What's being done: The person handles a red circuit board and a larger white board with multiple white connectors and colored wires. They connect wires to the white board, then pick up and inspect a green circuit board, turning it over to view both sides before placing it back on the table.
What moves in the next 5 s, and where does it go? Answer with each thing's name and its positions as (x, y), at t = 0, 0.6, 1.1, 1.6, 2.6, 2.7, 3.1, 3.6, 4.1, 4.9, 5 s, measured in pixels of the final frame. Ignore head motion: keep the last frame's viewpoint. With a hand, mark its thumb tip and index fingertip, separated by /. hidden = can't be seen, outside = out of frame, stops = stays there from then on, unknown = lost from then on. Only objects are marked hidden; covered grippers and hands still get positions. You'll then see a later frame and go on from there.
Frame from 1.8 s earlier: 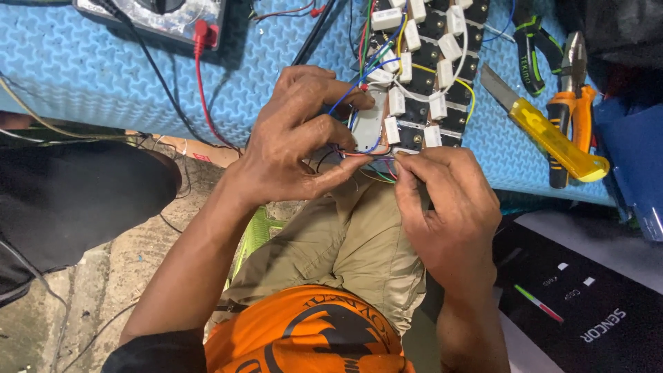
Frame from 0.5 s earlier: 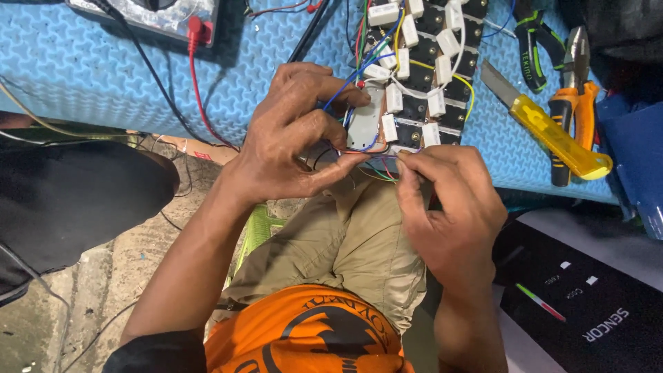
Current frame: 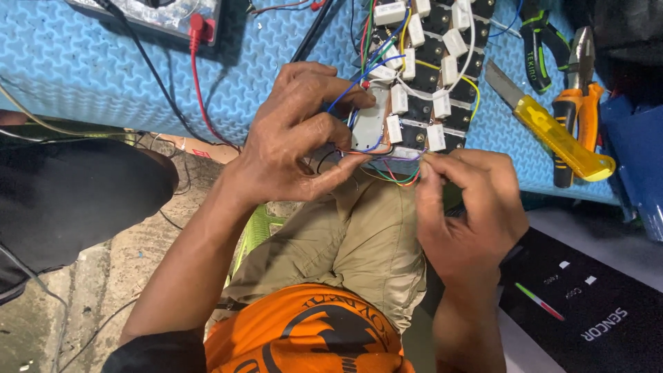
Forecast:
right hand: (426, 170)/(430, 157) (424, 173)/(428, 161) (446, 173)/(455, 167) (404, 171)/(409, 155) (404, 172)/(403, 156) stops

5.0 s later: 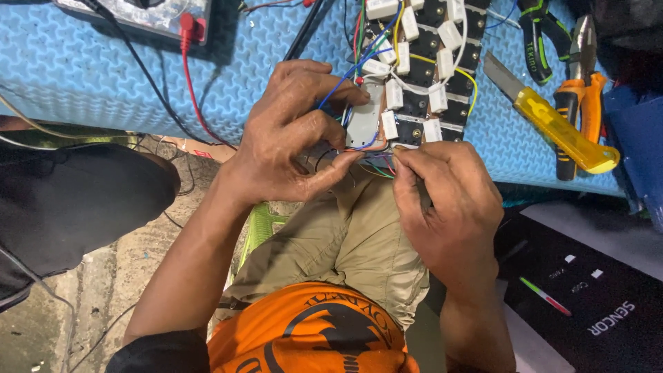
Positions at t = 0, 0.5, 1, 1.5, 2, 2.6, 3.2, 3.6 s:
thin purple wire: (378, 153) (380, 154) (401, 157) (407, 154) (412, 156) (422, 157) (428, 155) (421, 154)
left hand: (358, 152)/(335, 145) (359, 151)/(337, 144) (354, 152)/(335, 148) (356, 150)/(339, 146) (358, 151)/(341, 146) (365, 149)/(347, 130) (371, 147)/(359, 129) (368, 145)/(353, 130)
right hand: (401, 168)/(399, 153) (401, 169)/(400, 153) (496, 181)/(509, 181) (465, 184)/(478, 178) (448, 192)/(458, 183) (376, 215)/(378, 207) (427, 165)/(440, 152) (409, 189)/(414, 175)

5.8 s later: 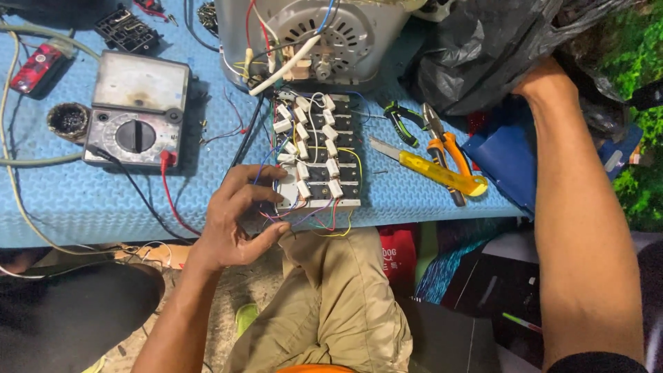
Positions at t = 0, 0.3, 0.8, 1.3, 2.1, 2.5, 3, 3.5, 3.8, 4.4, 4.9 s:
small dark circuit board with green and blue components: hidden hidden hidden hidden (338, 243) (337, 243) (338, 250) (339, 264) (334, 251) (337, 243) (335, 243)
left hand: (289, 225)/(282, 201) (288, 227)/(281, 204) (293, 227)/(284, 206) (288, 235)/(273, 204) (316, 265)/(306, 234) (313, 264)/(304, 234) (312, 275)/(298, 242) (308, 268)/(303, 248) (308, 258)/(306, 247) (306, 249)/(305, 237) (305, 249)/(304, 236)
right hand: (550, 71)/(549, 60) (567, 121)/(566, 112) unknown

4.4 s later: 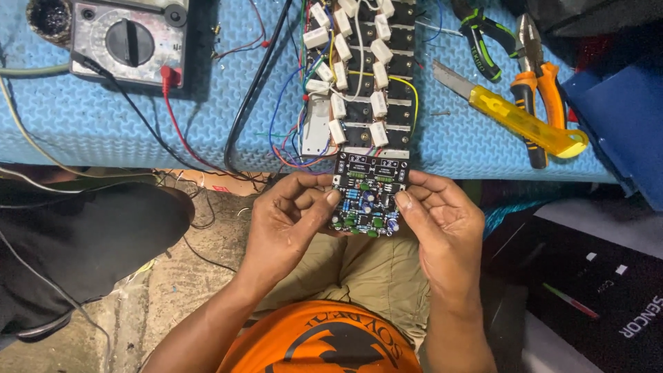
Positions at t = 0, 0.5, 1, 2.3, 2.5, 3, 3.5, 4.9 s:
small dark circuit board with green and blue components: (369, 195) (367, 194) (365, 196) (364, 194) (365, 194) (363, 194) (363, 194) (341, 228)
left hand: (330, 199)/(330, 182) (329, 198)/(329, 181) (332, 195)/(335, 180) (335, 195)/(336, 180) (335, 195)/(337, 180) (334, 195)/(336, 180) (331, 197)/(331, 183) (306, 228)/(311, 211)
right hand: (396, 198)/(408, 174) (395, 193)/(405, 167) (396, 194)/(404, 168) (394, 192)/(402, 167) (394, 192)/(402, 167) (393, 191)/(399, 168) (394, 192)/(400, 169) (374, 186)/(374, 169)

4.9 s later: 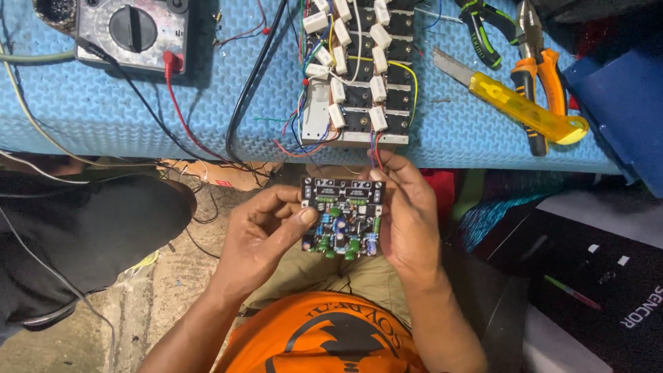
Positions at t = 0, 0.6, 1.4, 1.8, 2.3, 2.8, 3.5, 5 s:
small dark circuit board with green and blue components: (342, 217) (354, 192) (351, 184) (351, 184) (353, 184) (354, 184) (346, 188) (333, 220)
left hand: (307, 216)/(312, 200) (325, 189)/(330, 176) (324, 183)/(328, 169) (325, 184)/(326, 170) (326, 183)/(326, 168) (324, 184)/(325, 170) (319, 187)/(319, 172) (310, 214)/(310, 202)
right hand: (375, 176)/(376, 158) (391, 191)/(385, 173) (387, 196)/(381, 174) (383, 198)/(377, 177) (381, 200)/(379, 178) (382, 198)/(377, 176) (392, 194)/(379, 169) (356, 196)/(355, 186)

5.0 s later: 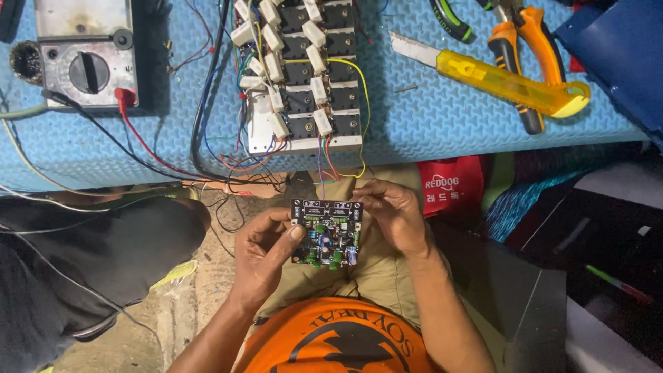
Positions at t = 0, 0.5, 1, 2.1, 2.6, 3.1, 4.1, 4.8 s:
small dark circuit board with green and blue components: (325, 233) (313, 227) (315, 224) (327, 214) (322, 215) (310, 221) stops
left hand: (300, 230)/(302, 217) (285, 224)/(286, 209) (286, 228)/(288, 209) (290, 216)/(292, 203) (287, 219)/(289, 206) (285, 217)/(286, 204) stops
right hand: (358, 202)/(355, 192) (362, 203)/(359, 196) (370, 208)/(367, 197) (377, 203)/(373, 193) (376, 203)/(372, 194) (371, 204)/(364, 196) (372, 207)/(366, 195) (375, 207)/(369, 199)

